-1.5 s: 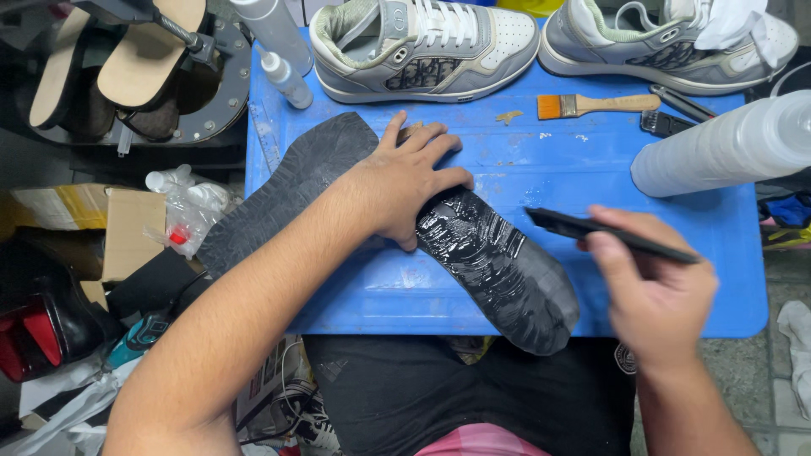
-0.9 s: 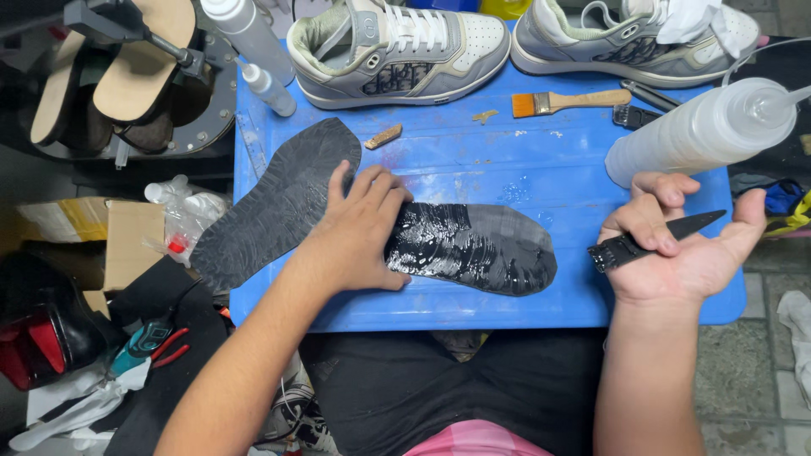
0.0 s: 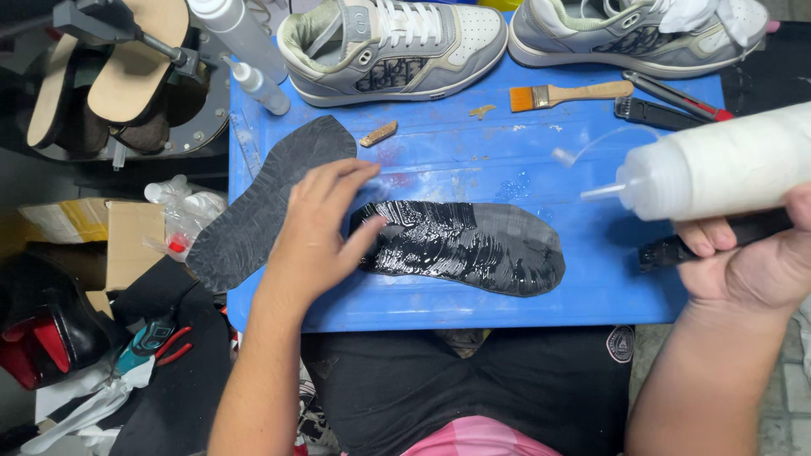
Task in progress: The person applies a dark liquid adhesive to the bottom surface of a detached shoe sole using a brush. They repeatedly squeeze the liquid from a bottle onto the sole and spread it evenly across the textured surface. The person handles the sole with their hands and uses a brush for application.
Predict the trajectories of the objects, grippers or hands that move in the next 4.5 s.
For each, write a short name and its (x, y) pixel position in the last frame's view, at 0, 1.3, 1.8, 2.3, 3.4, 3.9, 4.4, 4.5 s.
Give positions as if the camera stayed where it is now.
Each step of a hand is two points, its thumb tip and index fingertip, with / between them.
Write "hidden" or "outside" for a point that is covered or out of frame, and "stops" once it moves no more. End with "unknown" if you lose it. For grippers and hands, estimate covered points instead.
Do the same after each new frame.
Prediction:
black rubber shoe sole: (456, 244) (456, 244) (456, 244) (456, 244) (450, 242) (457, 248) (466, 269) (465, 269)
black glue brush: (710, 241) hidden (701, 235) (704, 277) (620, 233) (601, 239) (589, 213) (579, 219)
large translucent squeeze bottle: (722, 167) (577, 164) (658, 183) (669, 224) (654, 143) (686, 108) stops
left hand: (382, 226)/(373, 167) (330, 179)/(333, 168) (327, 179)/(332, 167) (325, 181)/(330, 169) (408, 294)/(428, 175) (409, 287)/(447, 174) (412, 302)/(467, 193) (410, 304)/(464, 190)
right hand: outside/(733, 160) (538, 213)/(559, 169) (603, 225)/(626, 186) (612, 261)/(652, 199) (680, 140)/(582, 141) (673, 162)/(603, 149) (607, 196)/(578, 198) (563, 229)/(571, 207)

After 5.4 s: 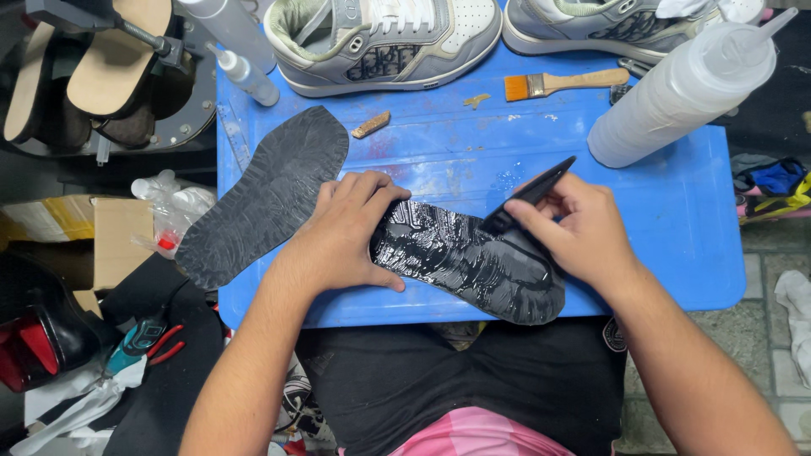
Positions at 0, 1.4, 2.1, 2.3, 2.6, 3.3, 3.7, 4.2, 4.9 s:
black rubber shoe sole: (459, 256) (456, 252) (455, 249) (455, 251) (453, 257) (456, 286) (452, 283) (454, 289) (454, 273)
black glue brush: (530, 195) (562, 211) (594, 190) (579, 199) (583, 205) (627, 218) (570, 243) (632, 228) (532, 266)
left hand: (396, 292)/(406, 190) (394, 289)/(403, 190) (396, 297)/(392, 194) (395, 302)/(388, 199) (393, 310)/(383, 213) (423, 353)/(371, 272) (435, 353)/(369, 283) (437, 363)/(369, 284) (469, 328)/(412, 235)
right hand: (516, 208)/(521, 195) (552, 217)/(560, 206) (566, 198)/(576, 190) (560, 207)/(571, 198) (563, 216)/(572, 205) (595, 213)/(601, 208) (561, 236)/(572, 240) (598, 219)/(609, 212) (516, 253)/(527, 250)

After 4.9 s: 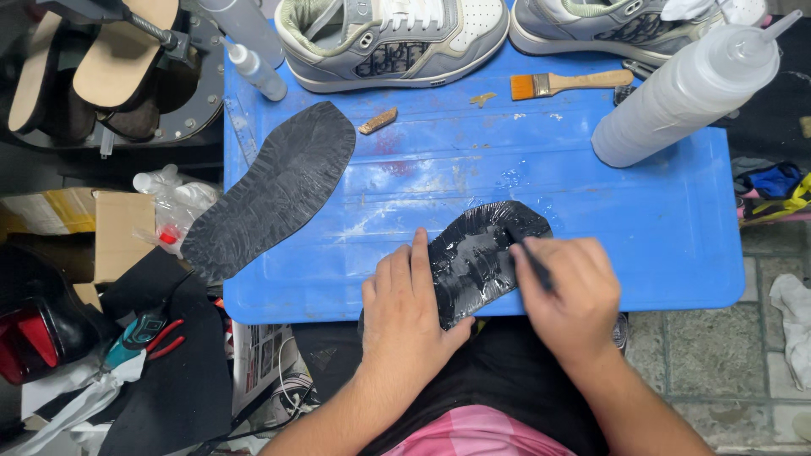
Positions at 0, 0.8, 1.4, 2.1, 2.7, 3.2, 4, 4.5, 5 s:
black rubber shoe sole: (456, 270) (441, 262) (433, 259) (437, 261) (417, 257) (431, 268) (433, 259) stops
black glue brush: (533, 263) (510, 253) (497, 267) (421, 298) (410, 295) (426, 258) (577, 229) (555, 274) (480, 281)
left hand: (470, 325)/(415, 231) (448, 317)/(422, 211) (407, 328)/(390, 206) (370, 326)/(336, 219) (365, 325)/(334, 214) (360, 321)/(336, 210) (359, 318)/(344, 219) (369, 324)/(355, 223) (370, 328)/(357, 224)
right hand: (518, 251)/(529, 247) (489, 261)/(494, 244) (490, 274)/(487, 252) (423, 297)/(399, 279) (417, 305)/(385, 285) (445, 265)/(406, 256) (559, 231)/(570, 229) (530, 270)/(542, 283) (474, 274)/(486, 280)

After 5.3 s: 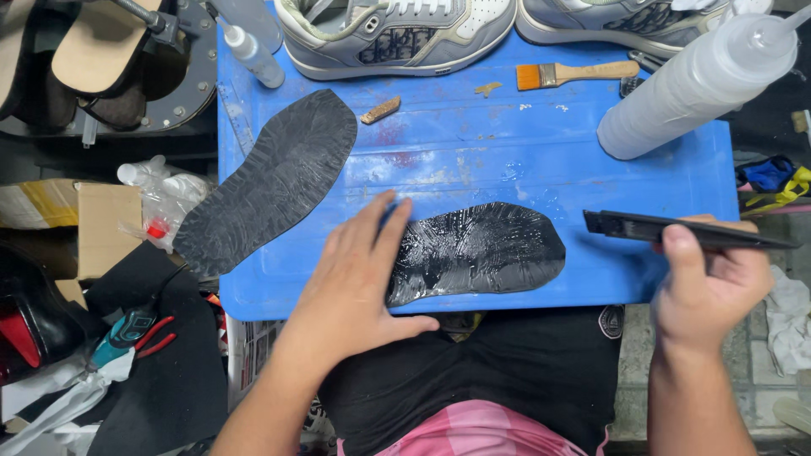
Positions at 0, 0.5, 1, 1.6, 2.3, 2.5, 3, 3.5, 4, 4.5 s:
black rubber shoe sole: (456, 253) (449, 277) (366, 217) (394, 203) (393, 212) stops
black glue brush: (684, 232) (699, 236) (700, 230) (705, 234) (600, 315) (507, 272) (440, 270) (439, 275) (437, 264) (449, 264)
grey and blue rag with yellow strap: (769, 175) (769, 175) (769, 175) (769, 175) (769, 175) (769, 175) (780, 189) outside (575, 213) (517, 198)
left hand: (430, 326)/(401, 202) (432, 331)/(446, 221) (373, 277)/(310, 173) (416, 245)/(362, 158) (598, 324)/(609, 303) (508, 281)/(514, 278) (435, 274)/(445, 276) (434, 273)/(446, 274) (435, 268)/(444, 274) (450, 267)/(446, 282)
right hand: (672, 235)/(682, 239) (707, 241)/(703, 241) (712, 233)/(724, 225) (720, 235)/(723, 235) (621, 347)/(619, 321) (761, 324)/(745, 297) (792, 201)/outside outside (567, 233)/(598, 190) (512, 227)/(513, 187)

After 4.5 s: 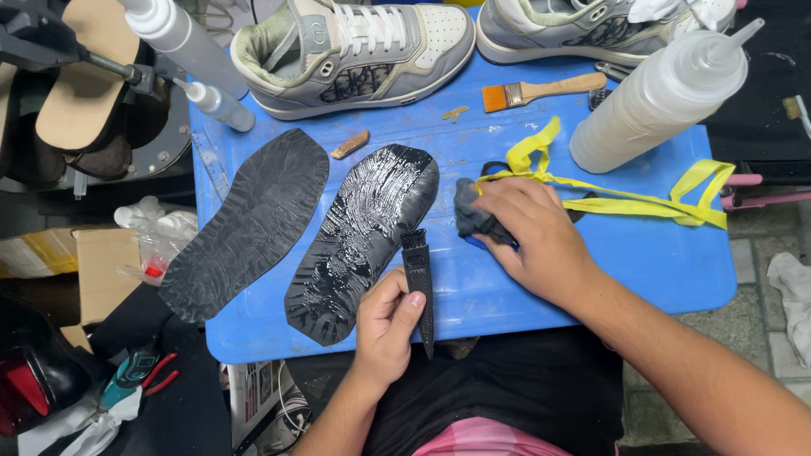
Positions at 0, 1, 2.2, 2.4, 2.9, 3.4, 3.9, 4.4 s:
black glue brush: (419, 289) (430, 292) (433, 295) (436, 296) (428, 295) (422, 294) stops
grey and blue rag with yellow strap: (484, 212) (521, 199) (530, 241) (523, 189) (523, 231) (503, 259) (483, 250) (488, 250)
left hand: (420, 292)/(420, 306) (431, 297)/(422, 311) (433, 298)/(424, 308) (437, 300)/(425, 311) (429, 297)/(419, 311) (423, 296)/(417, 309) stops
right hand: (481, 243)/(475, 204) (520, 221)/(529, 185) (535, 265)/(532, 231) (525, 209)/(531, 175) (538, 255)/(524, 222) (531, 280)/(502, 251) (509, 277)/(483, 248) (500, 287)/(483, 247)

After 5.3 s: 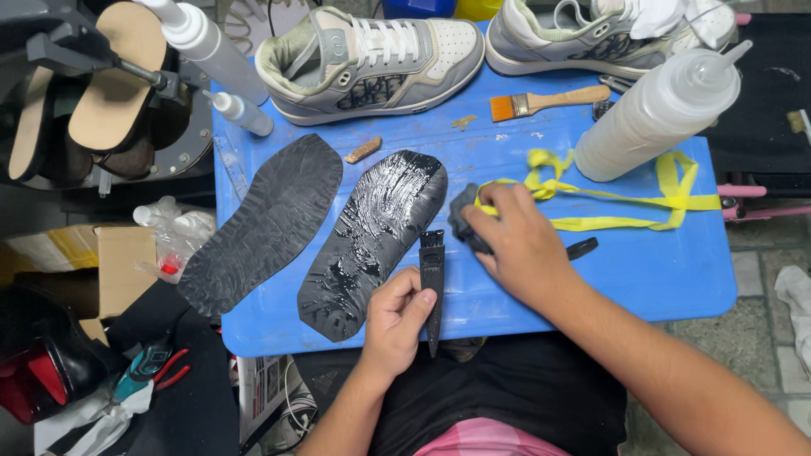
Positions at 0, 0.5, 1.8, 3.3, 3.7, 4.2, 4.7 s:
black glue brush: (432, 290) (429, 288) (487, 235) (619, 341) (553, 304) (566, 286) (640, 292)
grey and blue rag with yellow strap: (475, 217) (466, 236) outside (783, 86) (783, 86) (781, 84) (784, 195)
left hand: (431, 292)/(425, 305) (430, 290)/(424, 305) (484, 245)/(473, 229) (602, 332)/(624, 350) (568, 289)/(578, 306) (585, 281)/(589, 295) (660, 295)/(647, 319)
right hand: (479, 252)/(467, 214) (471, 268)/(461, 230) outside (610, 355)/(642, 362) outside (726, 123)/(756, 92) outside

